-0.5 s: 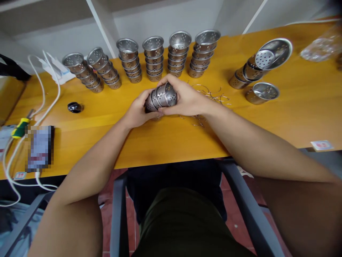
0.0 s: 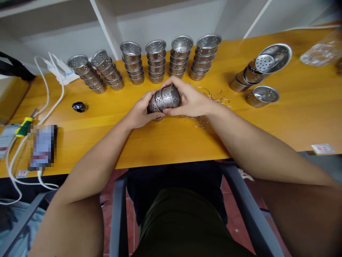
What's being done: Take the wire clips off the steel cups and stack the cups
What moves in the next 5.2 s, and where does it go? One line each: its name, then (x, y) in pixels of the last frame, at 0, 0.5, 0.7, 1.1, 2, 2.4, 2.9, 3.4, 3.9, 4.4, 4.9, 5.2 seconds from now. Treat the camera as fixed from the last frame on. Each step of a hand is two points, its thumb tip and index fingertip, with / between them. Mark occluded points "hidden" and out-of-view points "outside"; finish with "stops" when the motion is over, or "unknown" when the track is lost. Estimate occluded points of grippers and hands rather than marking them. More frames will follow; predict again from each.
perforated steel cup: (162, 99) (168, 90) (171, 86) (164, 88) (140, 86) (143, 87) (144, 87) (145, 87) (144, 87) (145, 95) (150, 92) (154, 98)
perforated steel cup: (153, 104) (138, 93) (140, 95) (139, 99) stops
perforated steel cup: (172, 96) (180, 87) (182, 84) (178, 85) (169, 91) stops
curved wire clip: hidden hidden hidden hidden hidden hidden hidden hidden (186, 97) (174, 85) (168, 82) (163, 88)
left hand: (165, 118)/(161, 93) (149, 102)/(136, 86) (146, 105)/(135, 88) (152, 110)/(142, 78) (149, 100)/(133, 75) (152, 101)/(137, 77) (153, 103)/(139, 76) (153, 103)/(140, 78) (153, 104)/(139, 76) (156, 112)/(142, 83) (161, 115)/(146, 80) (164, 120)/(152, 86)

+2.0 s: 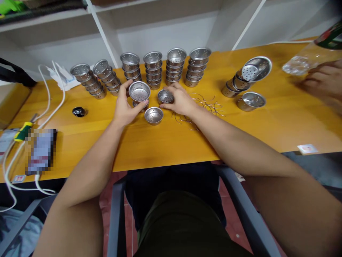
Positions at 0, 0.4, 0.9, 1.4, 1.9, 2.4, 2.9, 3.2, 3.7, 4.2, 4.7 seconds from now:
perforated steel cup: (139, 92) (142, 93) (143, 93) (144, 94) (143, 93) (144, 100) (148, 98) (152, 103) (155, 105) (152, 106) (152, 105)
curved wire clip: hidden hidden hidden hidden (182, 102) (171, 92) (164, 89) (161, 95) (162, 97) (158, 108) (156, 108)
left hand: (148, 105)/(133, 82) (150, 106)/(137, 84) (151, 108)/(138, 84) (152, 108)/(139, 85) (151, 109)/(139, 83) (154, 117)/(141, 89) (159, 119)/(145, 87) (162, 124)/(150, 93) (165, 129)/(154, 94) (162, 127)/(155, 96) (163, 126)/(155, 95)
right hand: (160, 107)/(160, 92) (163, 96)/(164, 86) (192, 109)/(189, 111) unknown

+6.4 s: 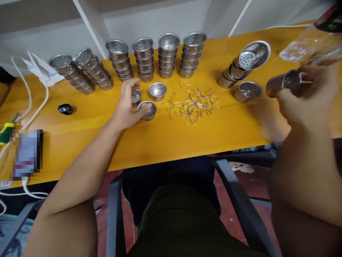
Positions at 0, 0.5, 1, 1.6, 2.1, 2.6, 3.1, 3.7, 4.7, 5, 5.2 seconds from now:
perforated steel cup: (284, 84) (258, 103) (260, 80) (255, 80) stops
perforated steel cup: (136, 96) (136, 96) (136, 96) (130, 98) (129, 96) (131, 89) (135, 90) (134, 95) (143, 97) stops
curved wire clip: hidden hidden hidden hidden hidden hidden hidden (190, 100) (152, 88) stops
left hand: (150, 115)/(139, 81) (150, 111)/(144, 86) (151, 116)/(139, 85) (136, 99)/(124, 80) (138, 107)/(122, 84) (141, 102)/(125, 76) (147, 105)/(130, 77) (148, 109)/(132, 84) (152, 116)/(144, 88) stops
right hand: (268, 89)/(294, 69) (247, 105)/(243, 98) (245, 88)/(258, 71) (238, 89)/(249, 75) (233, 91)/(230, 85) (191, 105)/(191, 108) (191, 107)/(191, 109) (193, 101)/(191, 100) (148, 94)/(146, 94) (149, 95)/(147, 92) (151, 95)/(146, 92)

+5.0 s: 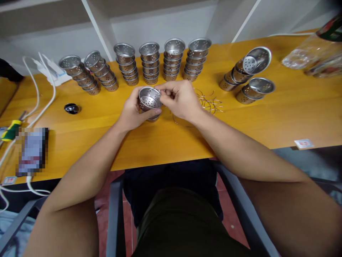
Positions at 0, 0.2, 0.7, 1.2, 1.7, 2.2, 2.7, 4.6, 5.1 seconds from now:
perforated steel cup: (150, 99) (149, 98) (152, 101) (147, 98) (146, 99) (146, 98) (143, 96) (270, 81) (270, 81)
perforated steel cup: (153, 117) (153, 117) (153, 117) (153, 117) (153, 117) (153, 117) (153, 117) (149, 105) (149, 101)
curved wire clip: (158, 91) (157, 91) (152, 98) (151, 101) (149, 102) (148, 100) hidden hidden hidden
left hand: (157, 118)/(150, 90) (157, 116)/(150, 90) (164, 123)/(153, 90) (152, 114)/(149, 92) (157, 114)/(147, 90) (156, 115)/(147, 89) (155, 112)/(143, 85) (150, 118)/(149, 97) (156, 115)/(148, 93)
right hand: (154, 97)/(152, 94) (155, 97)/(151, 94) (151, 94)/(152, 94) (151, 104)/(154, 100) (148, 106)/(153, 102) (149, 103)/(151, 98) (155, 110)/(145, 100) (235, 94)/(240, 80) (193, 106)/(193, 110)

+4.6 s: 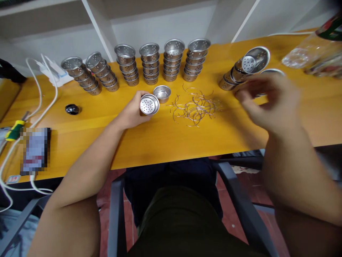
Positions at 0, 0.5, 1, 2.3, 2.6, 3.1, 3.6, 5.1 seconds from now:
curved wire clip: hidden hidden (175, 79) (156, 92) (159, 91) (159, 94) (155, 104) (149, 107)
left hand: (150, 118)/(149, 97) (156, 115)/(148, 93) (154, 113)/(148, 92) (153, 118)/(148, 86) (157, 118)/(153, 93) (160, 121)/(154, 95) (168, 126)/(158, 97) (159, 121)/(154, 97)
right hand: (234, 93)/(239, 80) (192, 106)/(193, 109) (166, 80)/(175, 76) (152, 95)/(157, 94) (155, 91)/(161, 93) (153, 97)/(158, 95) (158, 101)/(158, 101) (150, 117)/(155, 109)

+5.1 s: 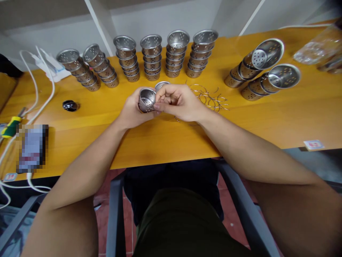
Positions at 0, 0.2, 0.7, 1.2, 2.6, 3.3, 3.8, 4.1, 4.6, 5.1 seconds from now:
perforated steel cup: (148, 100) (146, 98) (146, 99) (147, 99) (146, 95) (167, 65) (262, 69) (291, 70) (293, 70) (312, 67)
left hand: (161, 119)/(155, 93) (159, 119)/(153, 91) (160, 115)/(154, 92) (160, 114)/(154, 92) (158, 111)/(148, 84) (154, 107)/(145, 81) (156, 103)/(147, 84) (153, 103)/(146, 86) (155, 104)/(148, 86) (156, 106)/(149, 88)
right hand: (151, 115)/(156, 106) (151, 113)/(156, 106) (153, 111)/(157, 105) (154, 111)/(156, 105) (158, 108)/(149, 102) (165, 88)/(164, 79) unknown

